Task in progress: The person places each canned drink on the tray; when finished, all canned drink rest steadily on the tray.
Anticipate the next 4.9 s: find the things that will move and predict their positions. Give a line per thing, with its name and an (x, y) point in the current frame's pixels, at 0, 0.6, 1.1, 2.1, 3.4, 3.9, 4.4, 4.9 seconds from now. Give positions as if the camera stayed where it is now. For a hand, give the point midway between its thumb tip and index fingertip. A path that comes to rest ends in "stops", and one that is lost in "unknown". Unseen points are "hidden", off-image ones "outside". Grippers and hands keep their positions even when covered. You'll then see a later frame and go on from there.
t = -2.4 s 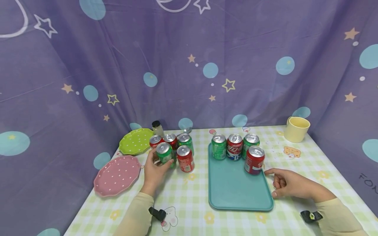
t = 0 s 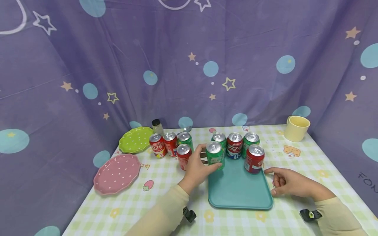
green soda can: (215, 155) (229, 158) (237, 158) stops
red cola can: (184, 156) (184, 156) (184, 156) (184, 156) (186, 158) (185, 158) (187, 156) (204, 158)
left hand: (212, 154) (226, 156) (232, 156) (223, 149) (181, 152) (182, 154) (183, 151) (199, 152)

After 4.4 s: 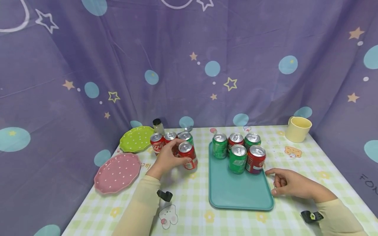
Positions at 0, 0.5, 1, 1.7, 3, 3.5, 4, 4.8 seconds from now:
red cola can: (188, 156) (205, 158) (219, 158) stops
red cola can with yellow band: (158, 144) (158, 144) (158, 144) (158, 144) (158, 144) (158, 144) (158, 144) (145, 137)
left hand: (184, 151) (200, 153) (215, 153) (218, 153) (162, 129) (152, 135) (154, 142) (139, 135)

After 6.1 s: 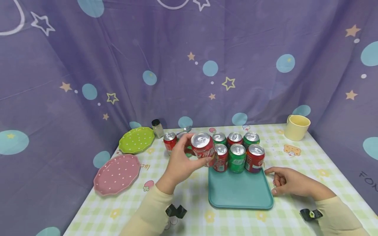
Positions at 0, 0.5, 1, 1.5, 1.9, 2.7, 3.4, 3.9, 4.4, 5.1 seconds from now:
red cola can with yellow band: (203, 149) (240, 168) (255, 173) (259, 173) stops
red cola can with blue band: (170, 142) (170, 142) (170, 142) (170, 142) (170, 142) (170, 142) (170, 142) (171, 144) (169, 145) (162, 136)
left hand: (201, 147) (238, 167) (252, 170) (255, 169) (255, 169) (196, 133) (158, 134) (168, 142) (165, 142) (159, 135)

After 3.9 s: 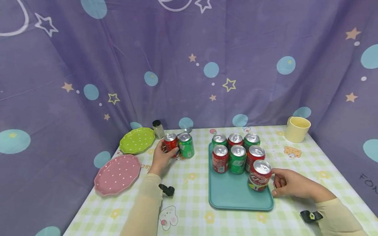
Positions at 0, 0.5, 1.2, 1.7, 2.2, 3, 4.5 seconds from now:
red cola can with blue band: (172, 145) (170, 145) (163, 136) (191, 150) (220, 168) (240, 174) (240, 175)
left hand: (168, 143) (166, 142) (160, 135) (187, 149) (217, 166) (236, 173) (222, 165)

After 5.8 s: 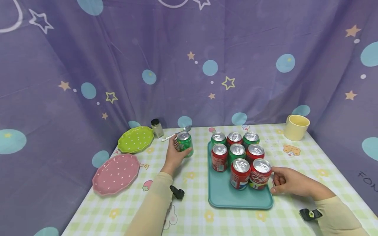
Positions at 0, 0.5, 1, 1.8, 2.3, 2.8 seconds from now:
green soda can: (185, 144) (185, 144) (189, 147) (213, 170) (221, 173) (221, 173)
left hand: (179, 141) (181, 142) (185, 145) (210, 168) (217, 171) (217, 171)

